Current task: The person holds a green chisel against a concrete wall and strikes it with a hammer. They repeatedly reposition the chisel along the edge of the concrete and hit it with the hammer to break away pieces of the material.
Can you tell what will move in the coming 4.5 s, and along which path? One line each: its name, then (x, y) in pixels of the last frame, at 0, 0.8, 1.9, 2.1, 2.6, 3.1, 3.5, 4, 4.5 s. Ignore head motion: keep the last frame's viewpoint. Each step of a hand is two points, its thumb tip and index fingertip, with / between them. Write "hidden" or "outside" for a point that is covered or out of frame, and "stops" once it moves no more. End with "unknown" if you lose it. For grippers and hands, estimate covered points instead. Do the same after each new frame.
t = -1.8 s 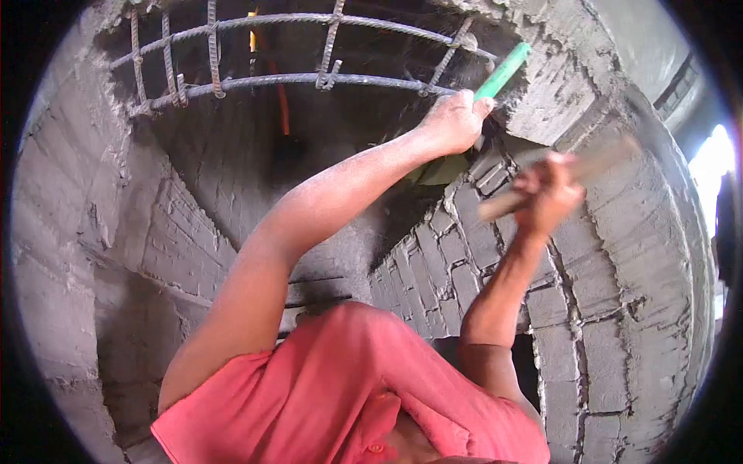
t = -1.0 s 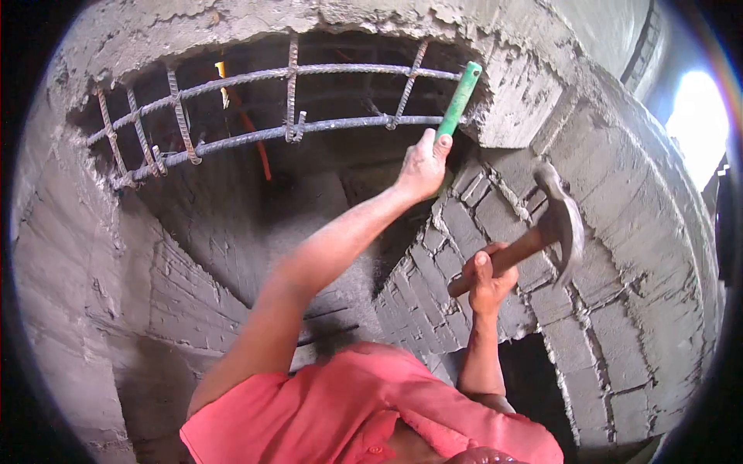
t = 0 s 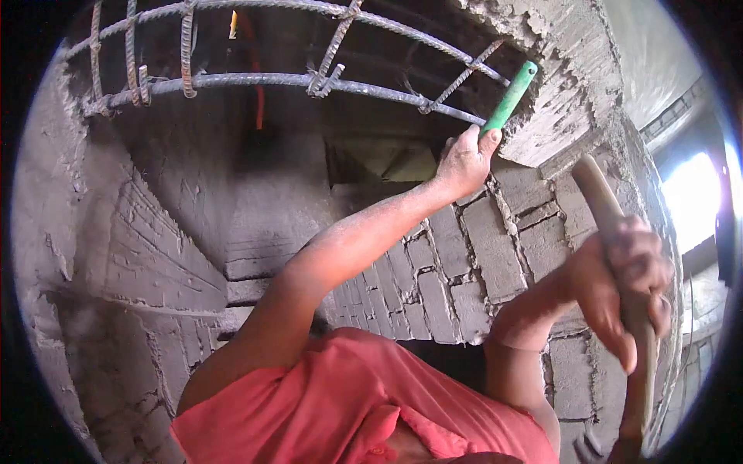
green-handled chisel: (505, 107) (500, 114) (487, 109) (495, 104) (486, 104) (485, 102) (486, 104) (504, 111) (384, 261)
claw hammer with wooden handle: (633, 302) (540, 165) (568, 265) (563, 255) (566, 231) (595, 270) (595, 227) (634, 286) (462, 313)
left hand: (499, 129)/(482, 140) (497, 140)/(482, 145) (481, 132)/(457, 129) (488, 128)/(464, 122) (479, 123)/(457, 120) (479, 124)/(455, 123) (481, 125)/(459, 128) (501, 136)/(482, 145) (388, 261)/(383, 279)
right hand: (622, 345)/(632, 259) (537, 164)/(524, 180) (556, 275)/(542, 229) (548, 267)/(537, 214) (561, 237)/(543, 204) (585, 296)/(582, 240) (583, 219)/(558, 211) (627, 325)/(629, 256) (460, 310)/(463, 312)

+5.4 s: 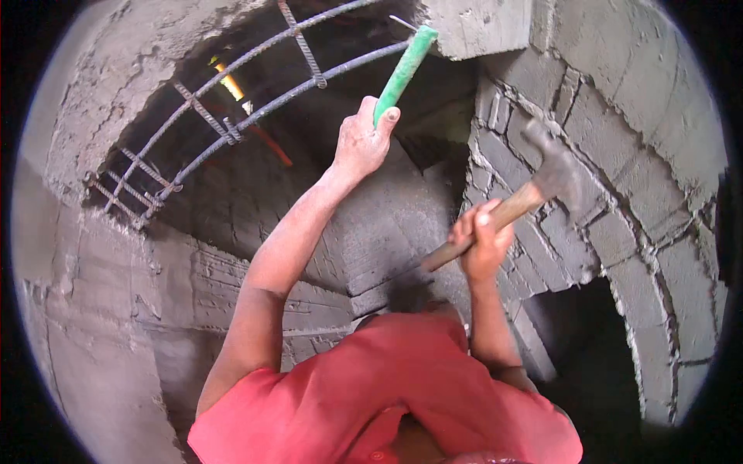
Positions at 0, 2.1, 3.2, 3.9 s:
green-handled chisel: (398, 81) (362, 44) (363, 39) (365, 38)
claw hammer with wooden handle: (509, 211) (402, 84) (503, 155) (464, 126)
left hand: (399, 108)/(381, 112) (355, 56)/(327, 68) (355, 53)/(327, 66) (356, 55)/(330, 56)
right hand: (485, 209)/(481, 207) (399, 83)/(385, 97) (525, 154)/(504, 136) (472, 112)/(453, 105)

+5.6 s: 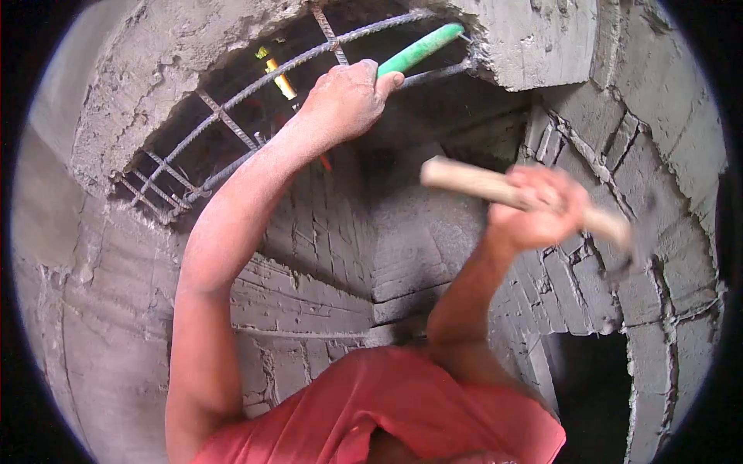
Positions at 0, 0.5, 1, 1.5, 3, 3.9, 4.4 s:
green-handled chisel: (410, 57) (424, 67) (423, 69) (416, 67) (412, 69) (405, 67) (406, 66)
claw hammer with wooden handle: (546, 204) (557, 208) (577, 250) (467, 120) (513, 144) (481, 137) (507, 188)
left hand: (398, 75)/(366, 81) (417, 89)/(402, 100) (419, 90)/(405, 101) (409, 89)/(393, 101) (406, 91)/(384, 101) (400, 89)/(380, 102) (397, 90)/(367, 88)
right hand: (576, 184)/(551, 188) (572, 190)/(570, 195) (598, 262)/(573, 231) (478, 104)/(449, 113) (543, 143)/(498, 131) (490, 137)/(459, 133) (539, 220)/(501, 177)

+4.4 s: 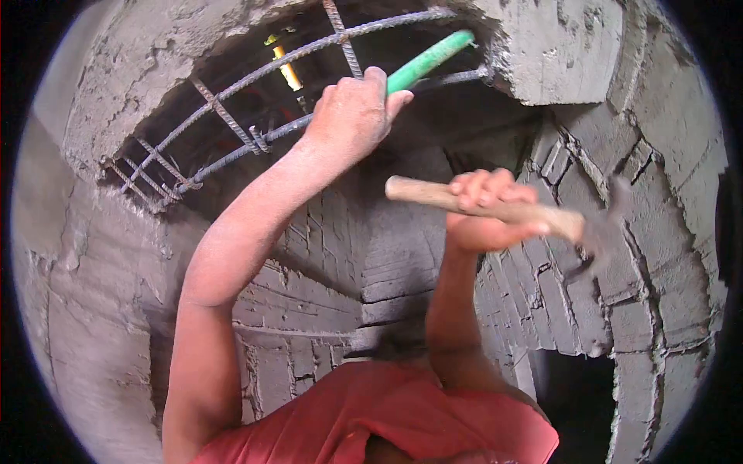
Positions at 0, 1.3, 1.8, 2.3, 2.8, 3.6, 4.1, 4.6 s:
green-handled chisel: (419, 67) (401, 56) (396, 56) (405, 144) (515, 104) (519, 115) (483, 29) (486, 23)
claw hammer with wooden handle: (517, 212) (524, 207) (485, 162) (497, 259) (595, 267) (560, 253) (588, 316) (693, 254)
left hand: (407, 93)/(374, 88) (382, 77)/(363, 58) (381, 74)/(363, 55) (399, 179)/(376, 160) (496, 133)/(498, 162) (523, 160)/(501, 151) (488, 73)/(481, 100) (493, 64)/(480, 80)
right hand: (546, 249)/(512, 200) (552, 232)/(524, 190) (510, 162)/(469, 137) (500, 260)/(480, 262) (616, 282)/(594, 236) (563, 254)/(549, 248) (592, 346)/(576, 288) (696, 267)/(671, 183)

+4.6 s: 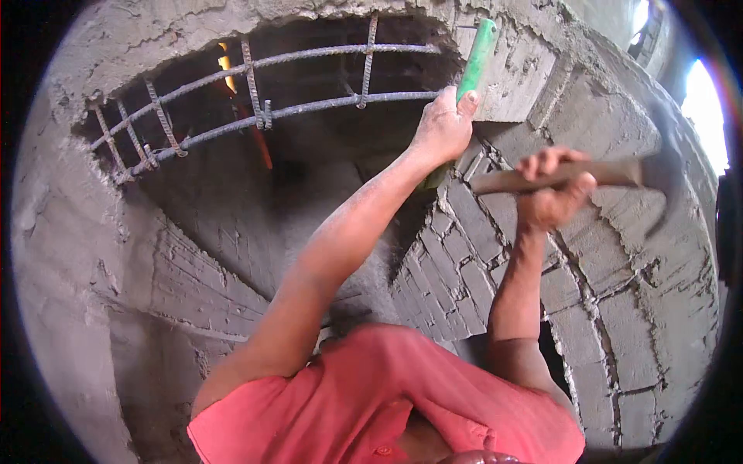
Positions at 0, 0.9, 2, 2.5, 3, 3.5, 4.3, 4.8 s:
green-handled chisel: (474, 67) (474, 65) (454, 62) (452, 66) (453, 67) (449, 68) (446, 68) (439, 67)
claw hammer with wooden handle: (586, 175) (629, 159) (586, 147) (565, 136) (524, 122) (497, 117) (635, 173) (648, 168)
left hand: (474, 92)/(458, 99) (475, 76)/(467, 107) (454, 74)/(442, 105) (454, 74)/(443, 104) (455, 76)/(447, 107) (452, 76)/(438, 107) (447, 79)/(436, 107) (444, 73)/(432, 105)
right hand: (589, 179)/(569, 149) (618, 141)/(589, 119) (558, 123)/(539, 118) (551, 120)/(526, 122) (531, 115)/(515, 121) (516, 118)/(504, 127) (653, 164)/(626, 141) (646, 139)/(622, 134)

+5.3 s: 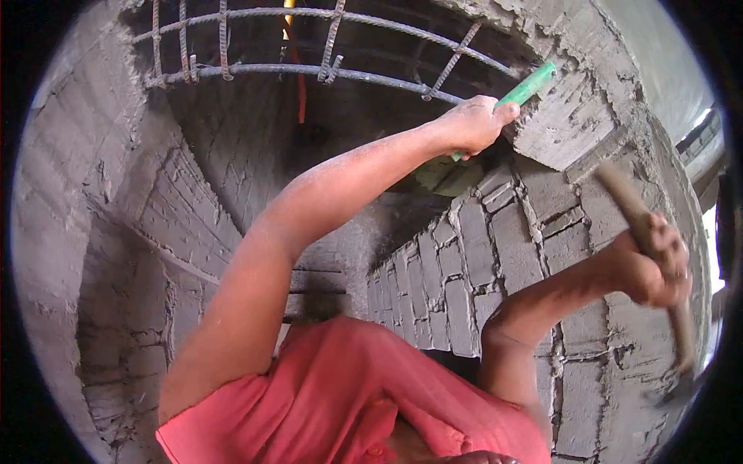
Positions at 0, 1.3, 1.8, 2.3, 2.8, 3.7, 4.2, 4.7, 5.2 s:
green-handled chisel: (515, 97) (486, 95) (499, 126) (557, 125) (529, 100) (525, 98) (530, 97) (515, 93) (522, 92)
claw hammer with wooden handle: (662, 264) (518, 154) (506, 317) (519, 270) (550, 267) (572, 240) (566, 189) (523, 151) (548, 171)
left hand: (521, 104)/(492, 130) (491, 103)/(475, 126) (491, 140)/(472, 131) (556, 152)/(526, 152) (527, 123)/(493, 116) (520, 115)/(490, 112) (524, 111)/(493, 114) (507, 104)/(478, 101) (518, 107)/(488, 107)
right hand: (680, 267)/(669, 251) (517, 146)/(513, 153) (485, 289)/(488, 289) (517, 272)/(509, 262) (561, 268)/(546, 254) (573, 254)/(558, 204) (571, 189)/(548, 167) (551, 169)/(521, 151) (568, 171)/(540, 156)

